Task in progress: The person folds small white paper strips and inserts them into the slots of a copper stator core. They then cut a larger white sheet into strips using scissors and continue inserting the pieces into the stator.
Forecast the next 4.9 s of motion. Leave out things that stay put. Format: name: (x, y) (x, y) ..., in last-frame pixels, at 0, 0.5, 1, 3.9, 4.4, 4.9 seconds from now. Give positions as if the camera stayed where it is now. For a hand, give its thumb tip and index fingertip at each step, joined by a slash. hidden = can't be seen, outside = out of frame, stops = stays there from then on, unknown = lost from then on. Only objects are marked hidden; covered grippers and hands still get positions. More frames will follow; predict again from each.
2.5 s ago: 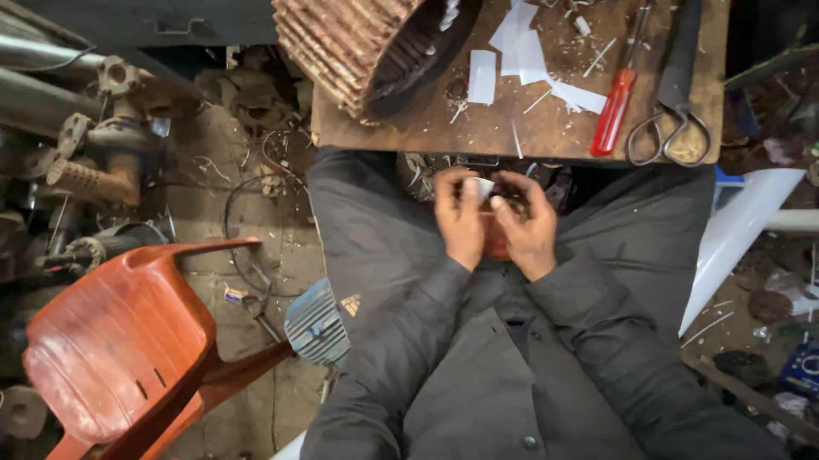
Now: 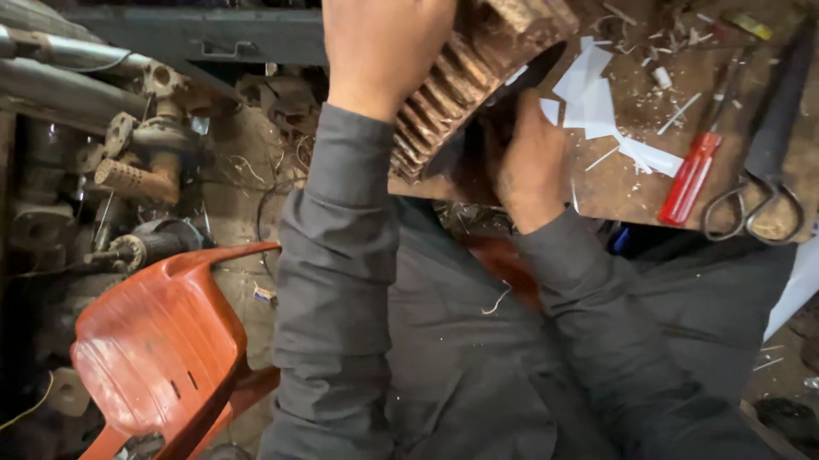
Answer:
ribbed copper-colored stator: hidden hidden (471, 103) hidden hidden (419, 94)
small white paper strip: (550, 111) (550, 111) (550, 111) (550, 111) (550, 111) (539, 129)
right hand: (499, 116)/(511, 99) (504, 128)/(504, 113) (544, 156)/(552, 145) (448, 156)/(454, 142) (463, 191)/(448, 138) (514, 206)/(530, 168)

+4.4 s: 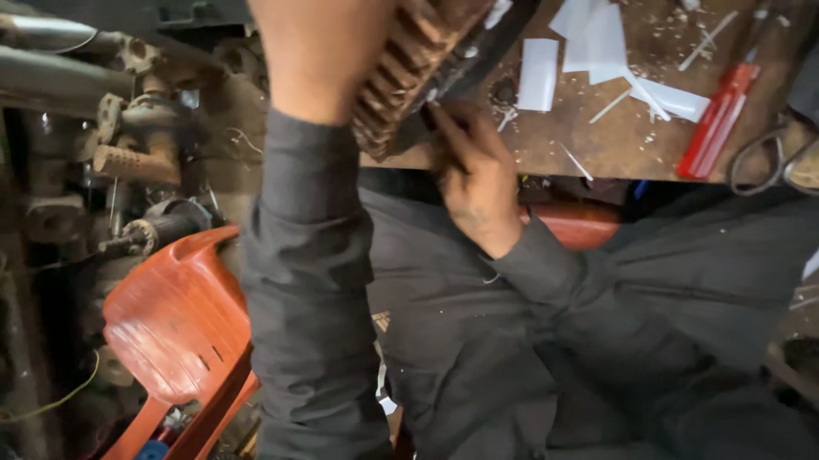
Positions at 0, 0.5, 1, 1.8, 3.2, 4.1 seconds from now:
small white paper strip: (537, 74) (557, 98) (548, 180) (539, 270) (545, 266) (557, 267)
right hand: (459, 162)/(436, 105) (516, 175)/(531, 130) (585, 280)/(569, 265) (555, 253)/(557, 238) (547, 248)/(550, 242) (565, 249)/(567, 228)

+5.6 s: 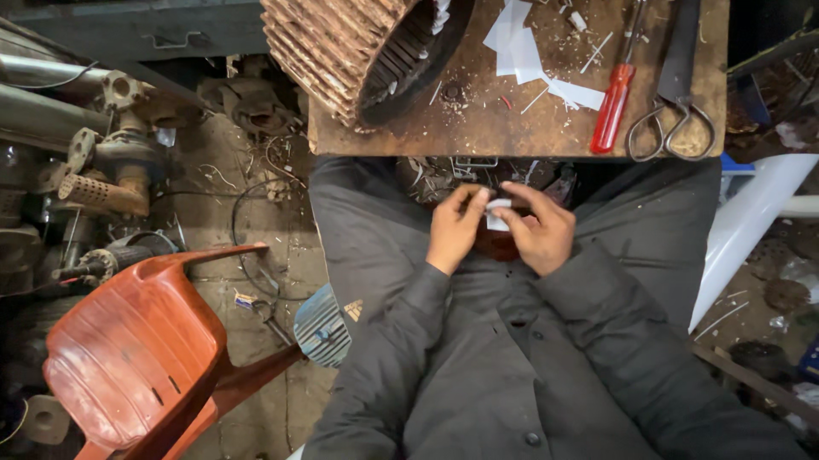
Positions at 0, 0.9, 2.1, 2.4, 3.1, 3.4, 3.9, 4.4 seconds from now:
small white paper strip: (498, 215) (494, 220) (510, 211) (499, 216) (550, 144) (582, 99) (548, 99) (494, 127)
left hand: (485, 196)/(487, 195) (490, 206)/(492, 195) (504, 207)/(502, 186) (498, 204)/(498, 192) (562, 84)/(564, 81) (565, 100)/(566, 98) (528, 103)/(523, 95) (479, 120)/(483, 106)
right hand: (501, 210)/(504, 195) (506, 206)/(506, 199) (523, 211)/(520, 205) (508, 197)/(512, 185) (576, 80)/(590, 78) (611, 88)/(630, 84) (558, 110)/(559, 87) (502, 139)/(506, 108)

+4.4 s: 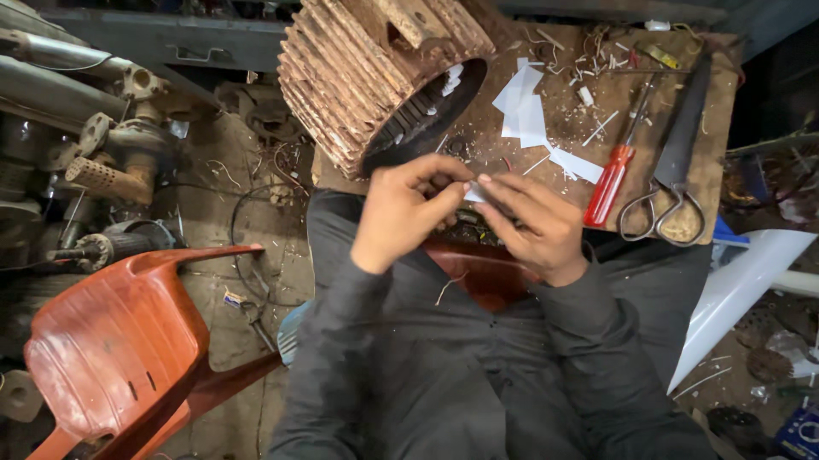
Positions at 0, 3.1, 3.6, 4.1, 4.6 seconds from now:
ribbed copper-colored stator: (384, 79) (418, 81) (386, 85) stops
small white paper strip: (532, 121) (527, 145) (495, 178) (508, 164) (512, 161)
left hand: (460, 184)/(465, 173) (351, 37)/(344, 19) (394, 56)/(387, 35) (509, 148)/(508, 138) (506, 141)/(509, 132)
right hand: (481, 204)/(486, 178) (489, 189)/(515, 164) (504, 203)/(498, 188) (532, 151)/(536, 136) (527, 151)/(525, 139)

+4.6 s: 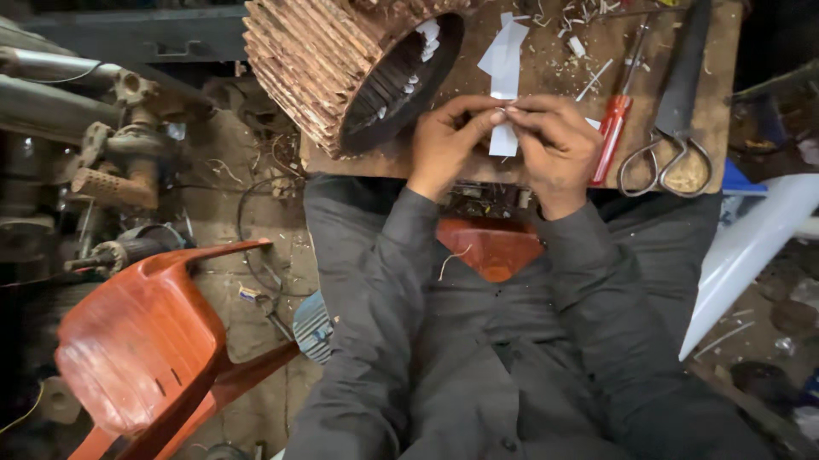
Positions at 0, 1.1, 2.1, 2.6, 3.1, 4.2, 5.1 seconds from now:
small white paper strip: (504, 135) (484, 135) (479, 136) (520, 116) (500, 148) (491, 145) (479, 157)
left hand: (495, 116)/(498, 105) (482, 114)/(484, 102) (473, 121)/(476, 119) (482, 119)/(484, 109) (498, 128)/(502, 112) (488, 123)/(491, 111) (491, 136)/(500, 99)
right hand: (516, 124)/(512, 111) (504, 114)/(507, 107) (486, 132)/(489, 126) (518, 126)/(527, 114) (512, 133)/(521, 122) (508, 128)/(513, 121) (501, 152)/(505, 146)

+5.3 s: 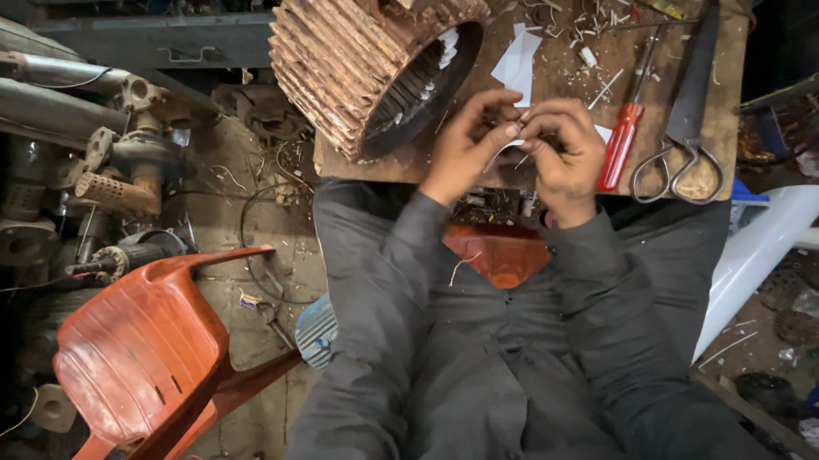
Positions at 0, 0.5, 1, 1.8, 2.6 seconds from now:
small white paper strip: (507, 148) (517, 159) (510, 163) (498, 169) hidden
left hand: (516, 134)/(517, 101) (506, 169)/(503, 157) (522, 169)/(521, 167) (486, 183)/(476, 165) (511, 199)/(507, 194)
right hand: (527, 137)/(528, 136) (509, 161)/(510, 145) (533, 167)/(537, 162) (529, 166)/(525, 152) (516, 189)/(521, 183)

